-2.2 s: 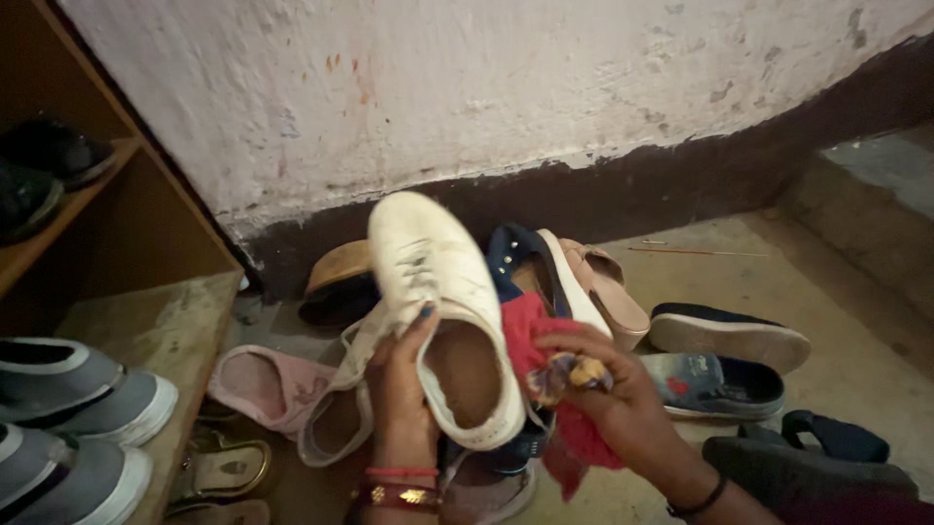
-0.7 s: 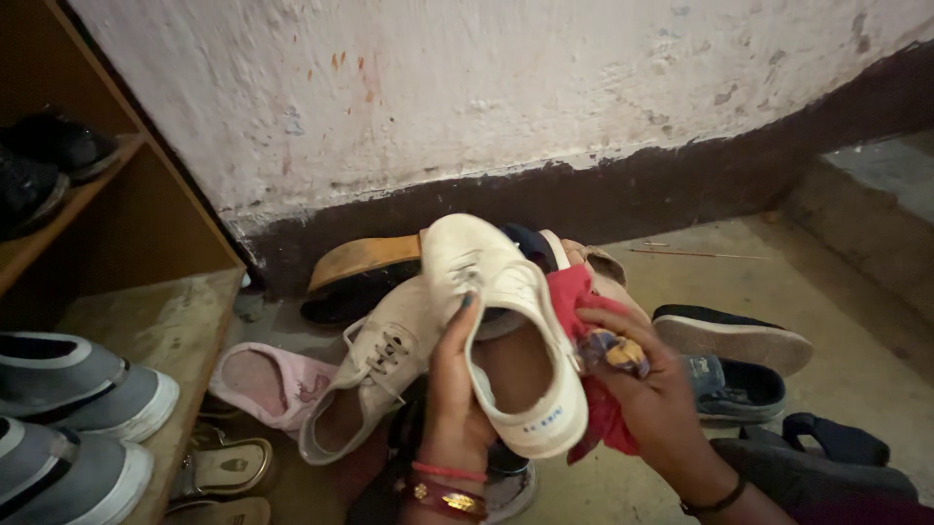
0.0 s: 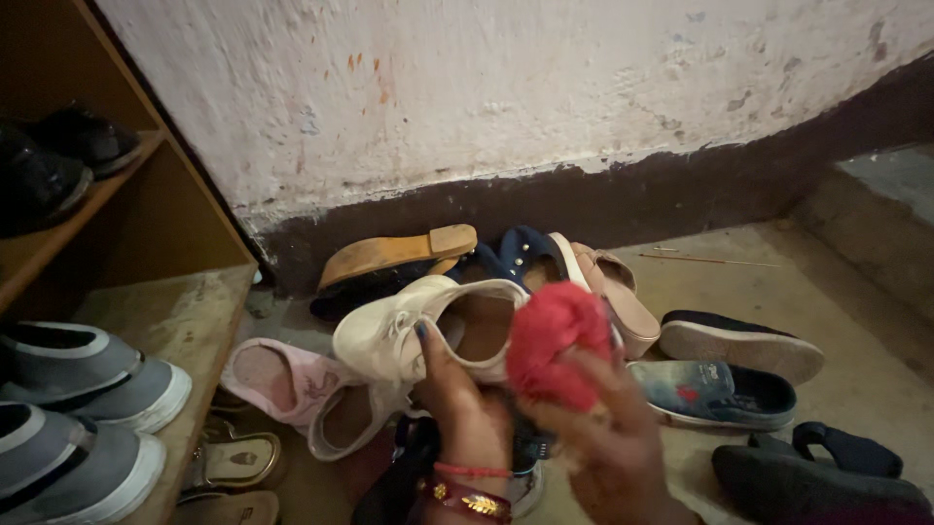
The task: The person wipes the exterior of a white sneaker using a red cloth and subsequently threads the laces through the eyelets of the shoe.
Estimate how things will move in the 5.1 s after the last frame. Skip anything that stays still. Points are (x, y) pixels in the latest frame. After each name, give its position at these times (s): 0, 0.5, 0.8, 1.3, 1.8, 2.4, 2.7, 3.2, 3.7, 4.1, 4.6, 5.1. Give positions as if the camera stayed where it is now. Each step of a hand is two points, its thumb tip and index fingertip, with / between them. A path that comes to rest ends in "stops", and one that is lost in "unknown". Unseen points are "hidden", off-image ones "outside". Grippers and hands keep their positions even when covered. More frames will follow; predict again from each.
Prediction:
white lace-up sneaker: (430, 328) (442, 328) (474, 334) (483, 325) (602, 350) (537, 340) (513, 344) (513, 345) (507, 344) (532, 338) (549, 338) (543, 339)
red cloth: (562, 343) (577, 336) (621, 316) (608, 333) (725, 272) (614, 256) (546, 285) (532, 308) (538, 311) (621, 257) (637, 253) (633, 259)
left hand: (421, 319)/(444, 305) (429, 319)/(450, 302) (452, 319)/(449, 308) (463, 308)/(465, 294) (592, 381)/(573, 320) (534, 392)/(519, 329) (500, 369)/(502, 315) (505, 354)/(486, 300) (515, 359)/(468, 270) (509, 363)/(489, 264) (522, 364)/(499, 263) (513, 366)/(493, 263)
right hand: (571, 426)/(539, 404) (571, 418)/(549, 395) (615, 368)/(607, 328) (618, 371)/(606, 325) (705, 296)/(720, 261) (614, 305)/(597, 275) (547, 348)/(524, 333) (553, 380)/(522, 361) (561, 387)/(524, 358) (634, 321)/(597, 288) (649, 321)/(621, 281) (623, 316)/(613, 288)

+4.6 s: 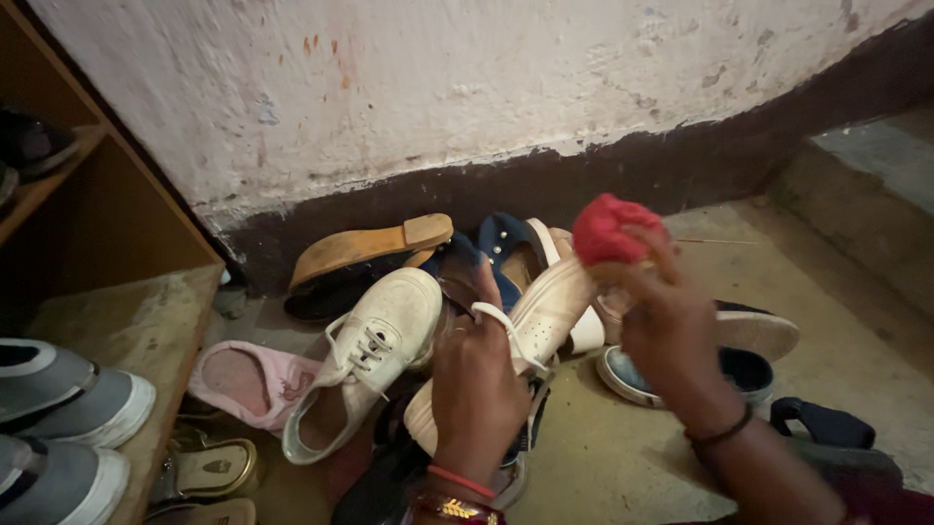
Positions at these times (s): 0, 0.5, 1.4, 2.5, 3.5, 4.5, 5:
white lace-up sneaker: (528, 328) (522, 330) (492, 338) (492, 334) (507, 319) (527, 315) (515, 322)
red cloth: (616, 236) (612, 243) (524, 291) (529, 294) (589, 247) (645, 226) (611, 237)
left hand: (501, 356)/(473, 252) (493, 359)/(467, 253) (486, 356)/(459, 255) (486, 360)/(457, 255) (481, 350)/(456, 244) (501, 348)/(465, 240) (496, 343)/(461, 239)
right hand: (630, 306)/(600, 267) (604, 302)/(593, 273) (547, 374)/(508, 352) (560, 365)/(527, 345) (602, 332)/(571, 289) (644, 306)/(620, 254) (626, 317)/(585, 277)

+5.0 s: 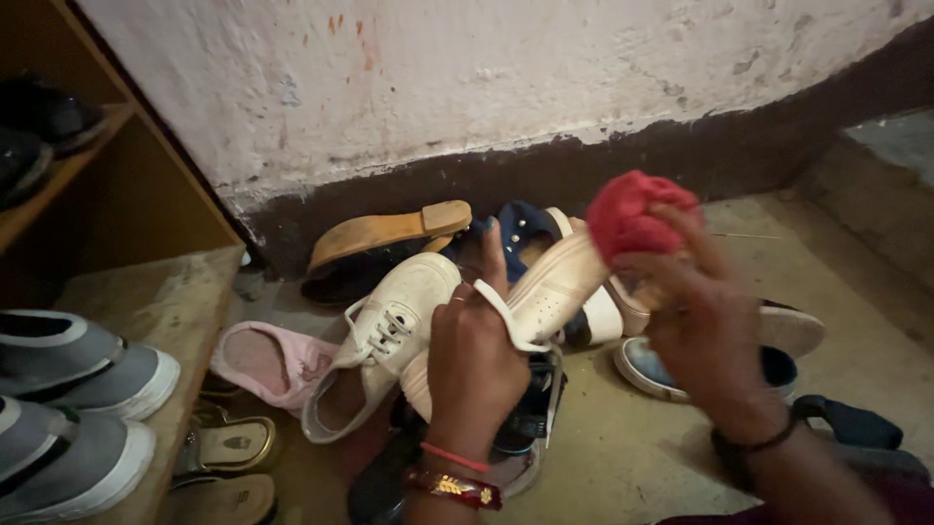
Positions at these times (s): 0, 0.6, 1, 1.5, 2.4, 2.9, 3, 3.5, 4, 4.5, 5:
white lace-up sneaker: (537, 306) (547, 299) (523, 308) (560, 280) (513, 236) (559, 300) (558, 304) (561, 342) (541, 338) (474, 288) (458, 192)
red cloth: (639, 222) (665, 214) (573, 254) (673, 278) (623, 393) (696, 232) (697, 228) (632, 254) (591, 258) (478, 210) (379, 257)
left hand: (517, 328)/(485, 219) (517, 332)/(492, 221) (504, 336)/(484, 224) (565, 313)/(469, 211) (556, 301)/(443, 240) (477, 350)/(457, 353) (474, 345)/(441, 345) (542, 389)/(523, 281) (523, 377)/(497, 292) (480, 332)/(429, 242) (461, 288)/(396, 237)
right hand: (652, 304)/(611, 262) (672, 286)/(636, 246) (581, 366)/(555, 314) (670, 255)/(690, 210) (573, 362)/(577, 306) (693, 290)/(694, 227) (691, 288)/(693, 224) (632, 328)/(630, 254) (604, 312)/(582, 273) (506, 265)/(482, 257) (429, 309)/(415, 291)

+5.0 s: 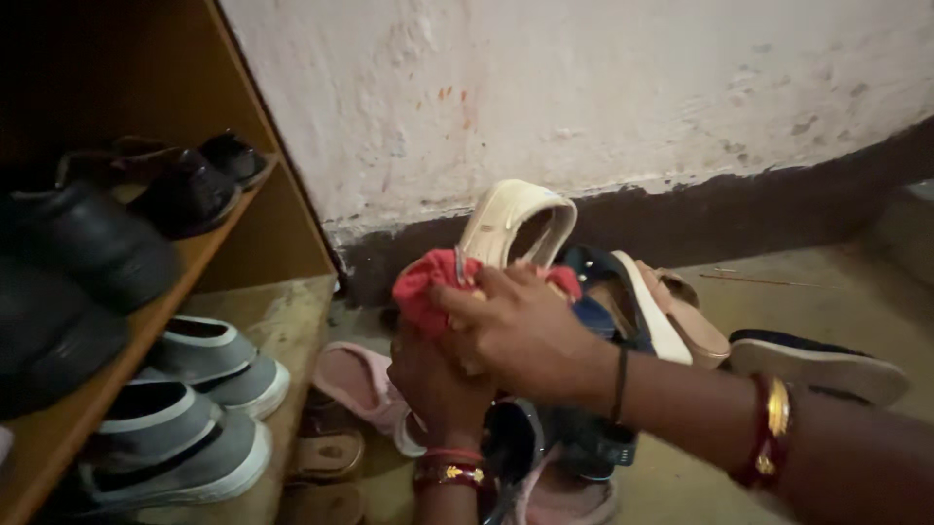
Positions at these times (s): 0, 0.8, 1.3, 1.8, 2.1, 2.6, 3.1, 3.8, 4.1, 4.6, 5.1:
white lace-up sneaker: (504, 241) (478, 286) (487, 301) (517, 348) (552, 355) (562, 353) (528, 349) (486, 327) (518, 342) (525, 348) (510, 346)
red cloth: (438, 292) (534, 167) (528, 260) (515, 305) (539, 231) (552, 277) (520, 316) (640, 311) (603, 192) (604, 281) (643, 288)
left hand: (504, 320)/(453, 276) (503, 342)/(427, 296) (492, 308)/(512, 287) (488, 329)/(534, 318) (521, 337)/(539, 328) (527, 334)/(560, 326) (493, 328)/(554, 321) (466, 317)/(466, 301) (494, 324)/(490, 321) (507, 336)/(499, 334) (513, 354)/(481, 328)
right hand: (478, 337)/(467, 321) (543, 165)/(526, 156) (536, 335)/(546, 303) (549, 348)/(511, 290) (546, 287)/(526, 231) (570, 316)/(538, 274) (554, 366)/(519, 322) (629, 347)/(611, 320) (600, 248)/(596, 177) (611, 308)/(600, 237) (646, 320)/(627, 267)

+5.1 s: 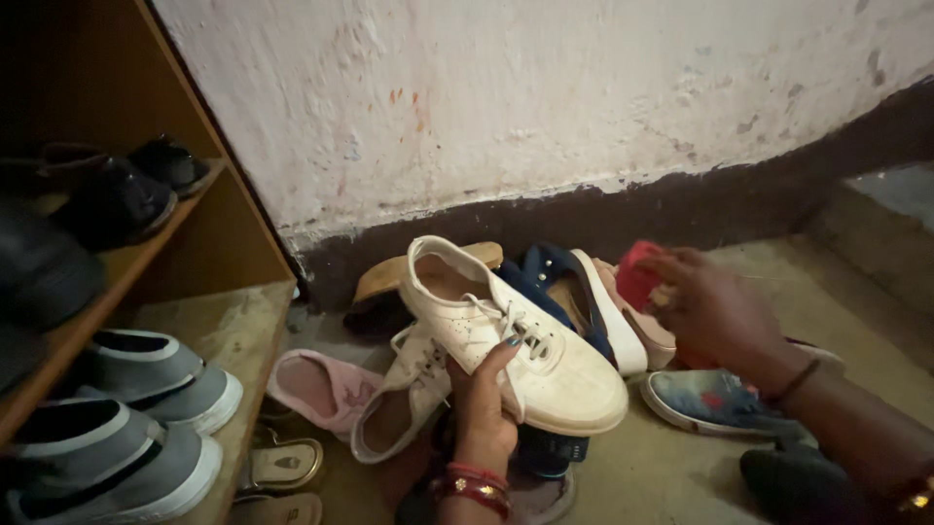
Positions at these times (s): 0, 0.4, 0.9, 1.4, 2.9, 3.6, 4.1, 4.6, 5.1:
white lace-up sneaker: (511, 338) (506, 337) (503, 334) (496, 326) (475, 335) (481, 338) (466, 335) (457, 326) (471, 326)
red cloth: (645, 280) (551, 326) (542, 320) (553, 312) (593, 332) (578, 340) (589, 331) (575, 338) (573, 351)
left hand: (514, 346)/(480, 320) (489, 331)/(479, 331) (514, 329)/(485, 333) (496, 325)/(462, 326) (461, 326)/(448, 334) (468, 327)/(466, 328) (458, 323)/(448, 325) (452, 318)/(437, 311) (467, 319)/(452, 315)
right hand: (648, 312)/(629, 258) (606, 369)/(547, 343) (602, 368)/(542, 341) (621, 379)/(562, 331) (637, 395)/(594, 378) (623, 406)/(577, 383) (633, 395)/(590, 374) (621, 409)/(576, 384) (598, 415)/(567, 395)

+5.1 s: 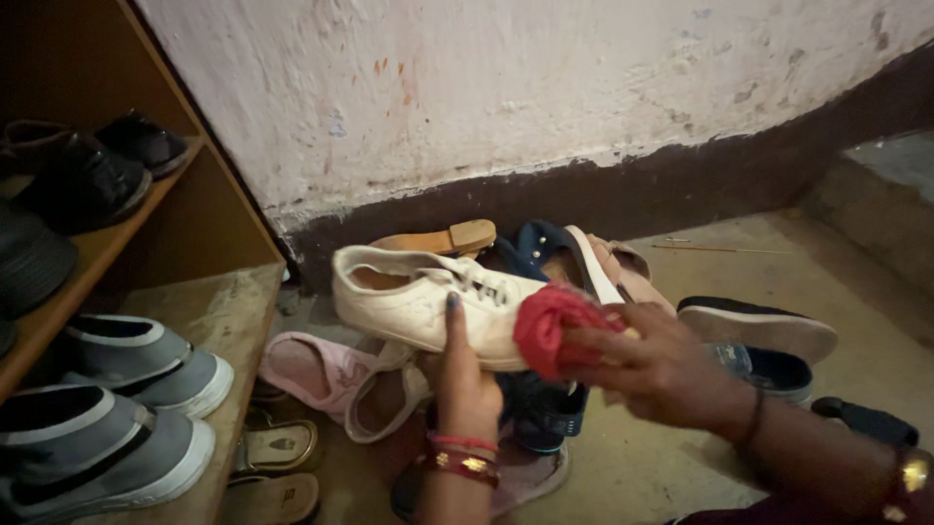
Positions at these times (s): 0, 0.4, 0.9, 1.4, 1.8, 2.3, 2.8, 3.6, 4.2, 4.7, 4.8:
white lace-up sneaker: (460, 309) (471, 311) (465, 306) (457, 312) (449, 307) (496, 305) (523, 314) (529, 321) (538, 321) (560, 332) (557, 325)
red cloth: (562, 331) (528, 343) (530, 341) (555, 337) (576, 313) (585, 289) (593, 284) (579, 259) (600, 284) (552, 235) (554, 218)
left hand: (455, 302)/(440, 298) (474, 308)/(472, 304) (473, 306)/(467, 304) (460, 305)/(431, 304) (444, 299)/(427, 298) (484, 304)/(471, 289) (501, 302)/(499, 284) (503, 303)/(506, 281) (518, 307)/(510, 282) (581, 336)/(536, 302) (571, 335)/(529, 304)
right hand: (588, 395)/(556, 375) (571, 404)/(526, 386) (570, 406)/(533, 388) (588, 387)/(549, 376) (597, 367)/(564, 351) (599, 297)/(577, 269) (607, 315)/(584, 281) (585, 281)/(581, 238) (603, 297)/(597, 255) (575, 295)/(532, 278) (588, 266)/(539, 252)

